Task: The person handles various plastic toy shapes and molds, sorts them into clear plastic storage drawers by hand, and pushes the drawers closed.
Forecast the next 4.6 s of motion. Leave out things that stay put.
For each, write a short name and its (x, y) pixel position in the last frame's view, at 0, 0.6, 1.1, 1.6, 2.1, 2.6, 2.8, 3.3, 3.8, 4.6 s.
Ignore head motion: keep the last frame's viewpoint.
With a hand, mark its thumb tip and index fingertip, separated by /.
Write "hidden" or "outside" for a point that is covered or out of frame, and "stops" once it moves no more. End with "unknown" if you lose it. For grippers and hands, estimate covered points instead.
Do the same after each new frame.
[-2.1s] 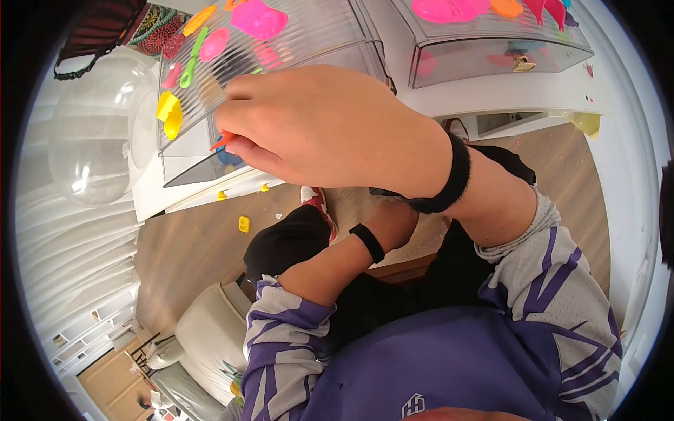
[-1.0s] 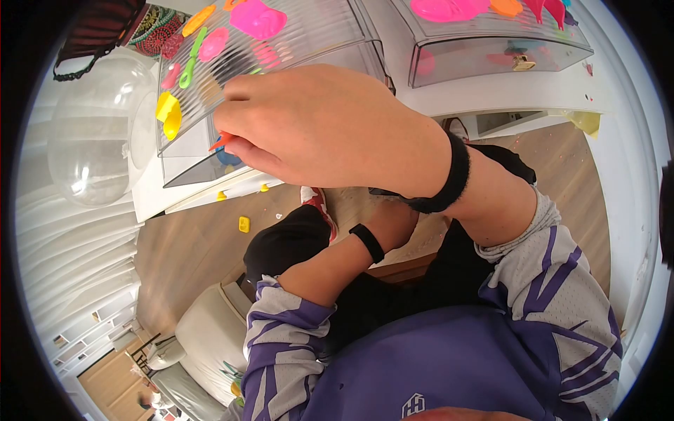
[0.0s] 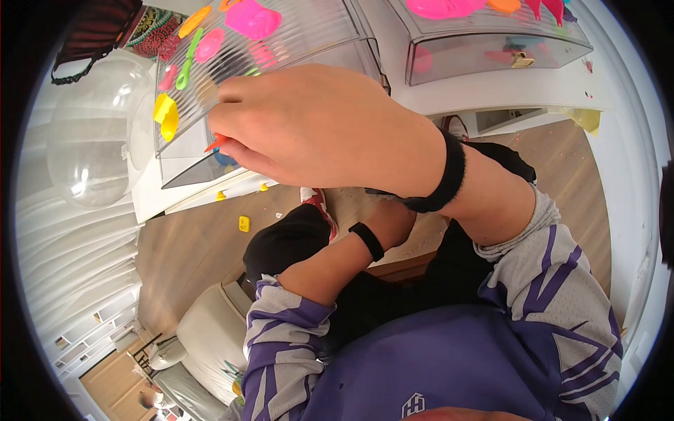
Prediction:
flat red-orange plastic mold: (217, 142) (217, 142) (216, 142) (216, 142) (211, 145) (206, 149) (208, 146) (228, 135) (270, 120) (281, 96)
left hand: (408, 211)/(414, 206) (410, 214)/(409, 214) (408, 216)/(407, 217) (408, 218)/(406, 218) (412, 209)/(420, 198) (411, 210)/(423, 194) (412, 209)/(423, 195) (428, 218)/(436, 210) (391, 205)/(401, 200) (327, 191)/(334, 181)
right hand: (239, 147)/(243, 132) (236, 148)/(244, 131) (236, 149)/(244, 132) (239, 147)/(245, 132) (245, 145)/(245, 133) (245, 147)/(244, 135) (233, 149)/(247, 134) (227, 149)/(239, 134) (227, 147)/(225, 132) (238, 117)/(237, 99)

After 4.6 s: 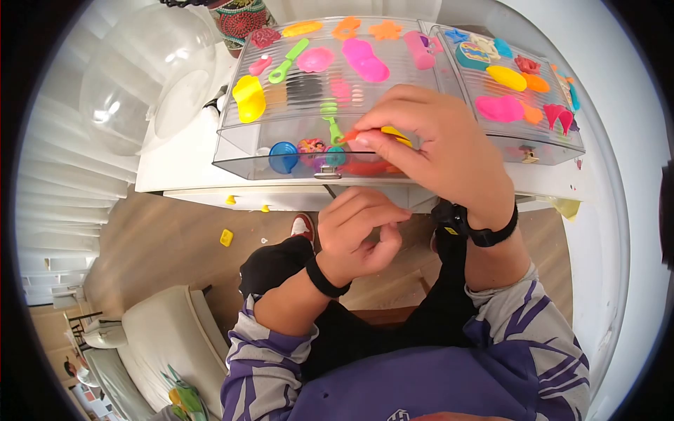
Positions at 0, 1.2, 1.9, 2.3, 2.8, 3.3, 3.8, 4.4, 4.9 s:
flat red-orange plastic mold: (360, 134) (347, 127) stops
yellow hinged mold: (249, 98) (259, 94) (243, 97) (312, 100) (352, 99) (355, 94) (354, 94) (352, 98) (361, 84)
left hand: (386, 221)/(403, 213) (257, 120)/(243, 90) (220, 107)/(216, 101) (285, 104)/(288, 86) (326, 108)/(332, 95) (330, 104)/(333, 91) (330, 103)/(333, 90) (327, 107)/(335, 91) (336, 96)/(335, 89)
right hand: (368, 138)/(369, 124) (383, 115)/(387, 105) (328, 110)/(330, 83) (344, 101)/(348, 64) (375, 97)/(375, 88) (371, 97)/(375, 91) (370, 99)/(372, 94) (371, 100)/(375, 93) (383, 82)/(386, 85)

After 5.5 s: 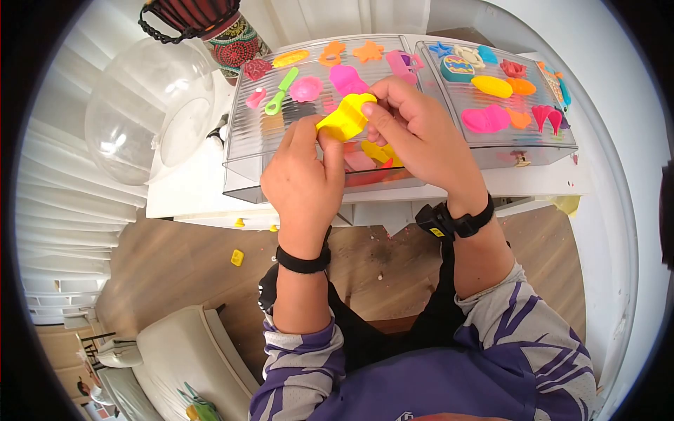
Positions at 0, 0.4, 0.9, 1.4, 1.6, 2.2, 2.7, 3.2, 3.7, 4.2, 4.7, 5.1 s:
yellow hinged mold: (347, 117) (345, 118) (346, 119) (366, 162) stops
hot pink hinged mold: (348, 81) (348, 81) (348, 81) (348, 81) (348, 81) (361, 109) (369, 126) (347, 130) (353, 124) (352, 129) (355, 125) (355, 123)
left hand: (327, 130)/(325, 125) (328, 135)/(325, 125) (324, 130)/(325, 127) (324, 122)/(327, 131) (321, 123)/(326, 131) (324, 123)/(326, 131) (333, 120)/(326, 123) (340, 124)/(321, 131) (326, 122)/(321, 132) (321, 123)/(319, 132) (327, 121)/(322, 139) (326, 122)/(321, 138)
right hand: (369, 108)/(371, 109) (368, 108)/(369, 111) (368, 108)/(373, 119) (364, 137)/(371, 128) (362, 128)/(370, 119) (368, 126)/(373, 106) (368, 129)/(367, 106) (359, 132)/(350, 113) (360, 126)/(360, 107) (358, 144)/(355, 114) (362, 130)/(353, 109) (363, 128)/(351, 107)

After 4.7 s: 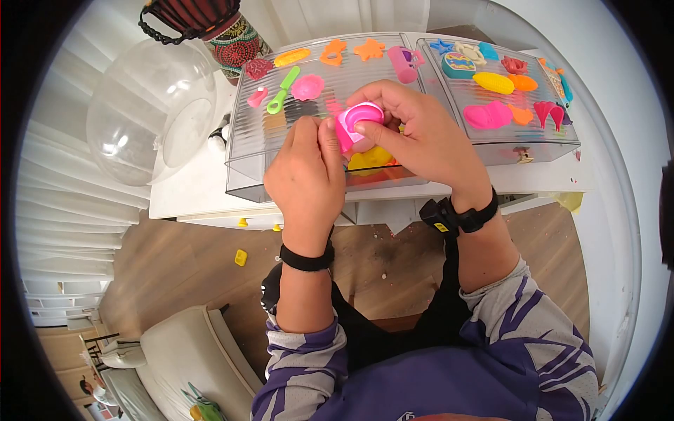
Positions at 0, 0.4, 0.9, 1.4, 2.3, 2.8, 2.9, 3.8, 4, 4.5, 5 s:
hot pink hinged mold: (357, 122) (357, 120) (359, 122) (376, 147) stops
pink and purple toy press: (402, 63) (402, 63) (402, 63) (402, 63) (400, 67) (352, 115) (344, 128) (333, 126) (338, 128) (340, 141) (338, 151)
right hand: (364, 127)/(354, 107) (365, 125)/(353, 105) (357, 139)/(354, 107) (355, 149)/(356, 131) (399, 98)/(399, 64) (369, 126)/(355, 102) (362, 132)/(345, 106) (348, 142)/(335, 105) (351, 141)/(338, 106) (352, 153)/(345, 124) (357, 159)/(346, 135)

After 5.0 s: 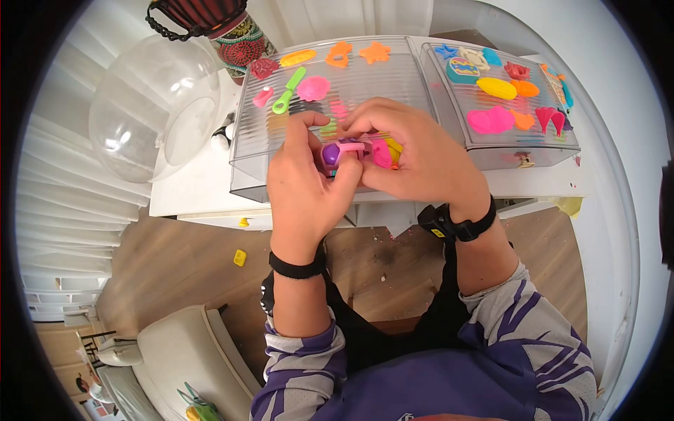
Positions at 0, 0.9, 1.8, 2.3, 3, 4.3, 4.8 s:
pink and purple toy press: (343, 153) hidden hidden hidden (345, 169) stops
pink scalloped toy dish: (313, 88) (313, 88) (330, 114) (337, 142) (334, 137) hidden hidden
green plastic toy knife: (290, 91) (290, 91) (290, 91) (290, 91) (290, 91) (320, 118) (344, 123)
left hand: (348, 152)/(324, 127) (326, 130)/(317, 87) (342, 139)/(330, 99) (328, 145)/(338, 128) (322, 143)/(332, 126) (307, 135)/(307, 114) (321, 136)/(316, 112)
right hand: (362, 160)/(352, 137) (367, 158)/(351, 133) (369, 150)/(345, 111) (363, 144)/(351, 109) (353, 143)/(351, 125) (354, 141)/(357, 105) (361, 128)/(360, 122)

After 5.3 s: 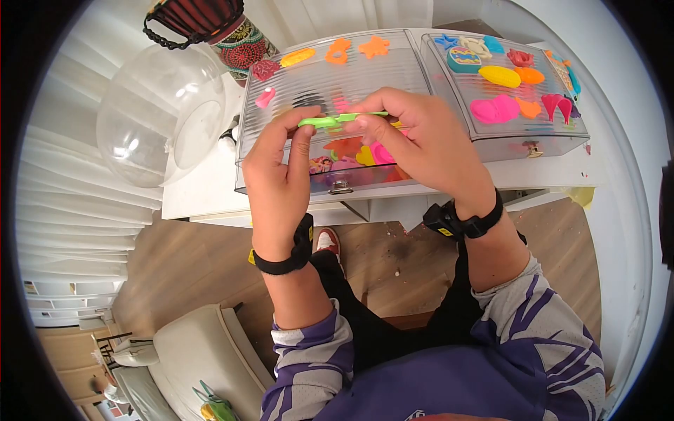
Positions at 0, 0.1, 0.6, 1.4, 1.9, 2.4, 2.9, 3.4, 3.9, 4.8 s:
green plastic toy knife: (341, 119) (340, 119) (355, 131) (308, 392) (293, 361) (323, 166) (323, 166) (323, 166) hidden hidden
small pink toy stamp: (265, 98) (265, 98) (265, 98) (265, 98) (265, 98) (265, 98) (267, 98) (291, 116) (352, 124) (341, 140)
left hand: (310, 127)/(314, 112) (305, 126)/(312, 111) (305, 148)/(308, 133) (293, 384)/(271, 397) (234, 324)/(223, 319) (285, 158)/(280, 133) (279, 119)/(267, 94) (294, 121)/(287, 99) (340, 138)/(335, 97) (339, 141)/(330, 111)
right hand: (357, 124)/(360, 122) (358, 124)/(359, 122) (360, 127)/(359, 106) (357, 132)/(356, 113) (359, 132)/(357, 113) (367, 110)/(366, 99) (360, 119)/(365, 106) (361, 120)/(363, 107) (360, 121)/(354, 110) (358, 131)/(354, 118)

